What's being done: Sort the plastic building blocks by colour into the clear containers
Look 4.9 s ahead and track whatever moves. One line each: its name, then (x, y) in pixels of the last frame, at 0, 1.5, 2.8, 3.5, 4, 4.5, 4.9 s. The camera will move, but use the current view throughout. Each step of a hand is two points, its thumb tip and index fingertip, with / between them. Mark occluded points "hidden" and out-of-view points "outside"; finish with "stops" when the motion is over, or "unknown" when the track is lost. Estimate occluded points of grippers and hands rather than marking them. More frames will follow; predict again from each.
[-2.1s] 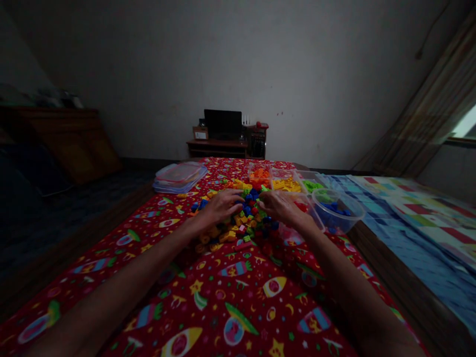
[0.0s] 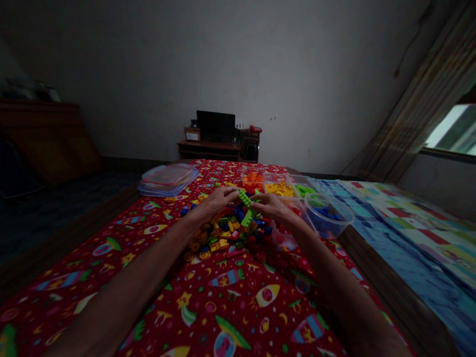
green building block: hidden hidden hidden (239, 195) (243, 199) (247, 201) hidden
left hand: (243, 194)/(245, 196) (232, 189)/(236, 190) (228, 208)/(232, 208) (237, 198)/(238, 188) (243, 205)/(241, 195) (246, 201)/(243, 196) (238, 193)/(239, 194)
right hand: (251, 206)/(246, 205) (282, 169)/(277, 174) (255, 215)/(249, 211) (256, 209)/(254, 210) (254, 202)/(251, 207) (247, 205)/(246, 204) (299, 184)/(298, 187)

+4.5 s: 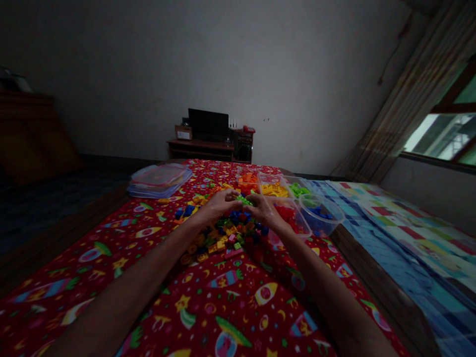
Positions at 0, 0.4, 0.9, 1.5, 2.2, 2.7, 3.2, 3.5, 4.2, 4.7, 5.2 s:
blue building block: hidden hidden hidden hidden (241, 200) (246, 198) (299, 178) (321, 201) hidden hidden hidden
left hand: (244, 202)/(240, 197) (236, 194)/(236, 195) (217, 194)/(221, 196) (221, 204)/(227, 197) (239, 202)/(239, 190) (243, 201)/(244, 200) (232, 213)/(238, 210) (236, 215)/(238, 214) (236, 220)/(238, 215) (229, 212)/(234, 213) (225, 212)/(229, 214)
right hand: (244, 206)/(243, 205) (293, 185)/(293, 187) (285, 174)/(283, 173) (242, 204)/(238, 202) (242, 207)/(237, 199) (249, 200)/(245, 196) (297, 181)/(297, 176) (320, 193)/(322, 190) (272, 188)/(270, 191) (250, 205)/(246, 208) unknown

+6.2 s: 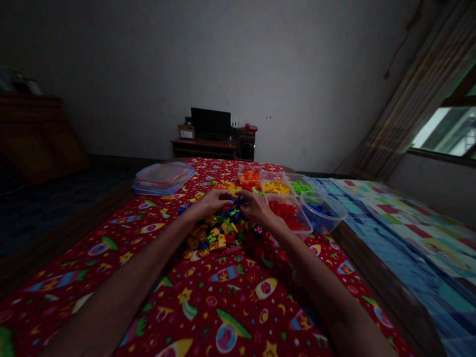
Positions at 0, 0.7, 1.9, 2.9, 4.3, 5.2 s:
blue building block: (239, 200) (285, 176) hidden hidden hidden hidden
blue building block: hidden hidden hidden (248, 200) (326, 183) hidden
left hand: (235, 203)/(234, 202) (236, 207)/(235, 204) (230, 213)/(233, 209) (222, 214)/(224, 214) (224, 202)/(231, 201) (233, 211)/(237, 207)
right hand: (242, 206)/(233, 195) (283, 180)/(277, 176) (259, 200)/(253, 203) (254, 203)/(244, 197) (323, 186)/(322, 182) (252, 211)/(243, 209)

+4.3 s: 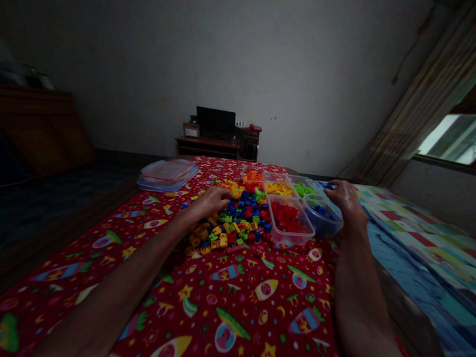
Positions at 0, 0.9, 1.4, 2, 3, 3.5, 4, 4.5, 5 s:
small blue building block: hidden hidden hidden hidden hidden hidden (246, 197) (247, 197) (281, 208)
left hand: (227, 202)/(233, 200) (235, 211)/(239, 206) (240, 202)/(242, 195) (245, 195)/(244, 193) (241, 213)/(245, 213) (235, 205)/(239, 202) (242, 205)/(242, 197) (243, 202)/(242, 196) (244, 206)/(247, 203)
right hand: (326, 190)/(325, 185) (254, 212)/(245, 209) (255, 206)/(246, 199) (250, 202)/(244, 196) (261, 209)/(253, 207) (261, 214)/(253, 214) unknown

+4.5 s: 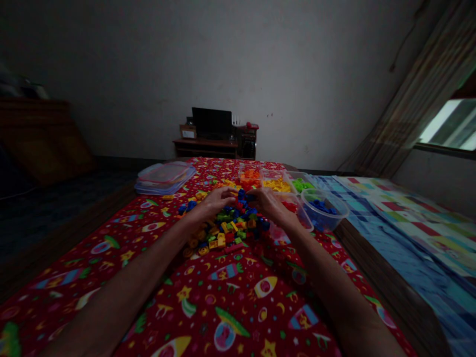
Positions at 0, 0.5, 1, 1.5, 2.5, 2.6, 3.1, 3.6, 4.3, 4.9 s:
small blue building block: (244, 195) (279, 205) (279, 205) hidden hidden hidden (280, 198) (291, 195) (307, 189) hidden
left hand: (240, 201)/(239, 195) (241, 205)/(245, 202) (262, 234)/(261, 223) (259, 227)/(256, 227) (248, 251)/(259, 252) (248, 251)/(259, 252) (249, 251)/(259, 252) (248, 251)/(259, 253) (251, 251)/(258, 255) (263, 256)/(269, 254)
right hand: (253, 203)/(246, 201) (286, 189)/(281, 181) (281, 183)/(275, 181) (279, 201)/(275, 199) unknown

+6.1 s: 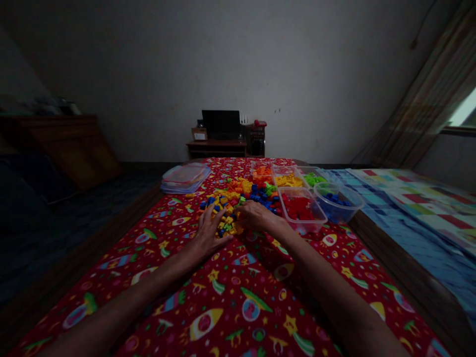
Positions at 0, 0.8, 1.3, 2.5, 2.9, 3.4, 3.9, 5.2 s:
yellow building block: hidden hidden hidden hidden (249, 198) (289, 173) hidden hidden
left hand: (229, 234)/(227, 211) (229, 206)/(232, 203) (228, 211)/(231, 208) (232, 225)/(232, 221) (234, 209)/(231, 214) (231, 208)/(232, 211) (238, 201)/(231, 213) (238, 208)/(237, 209)
right hand: (242, 221)/(235, 217) (254, 205)/(248, 203) (253, 210)/(247, 205) (246, 201)/(247, 204) (252, 198)/(249, 200) (285, 166)/(286, 164) (237, 211)/(235, 209) (241, 211)/(237, 205)

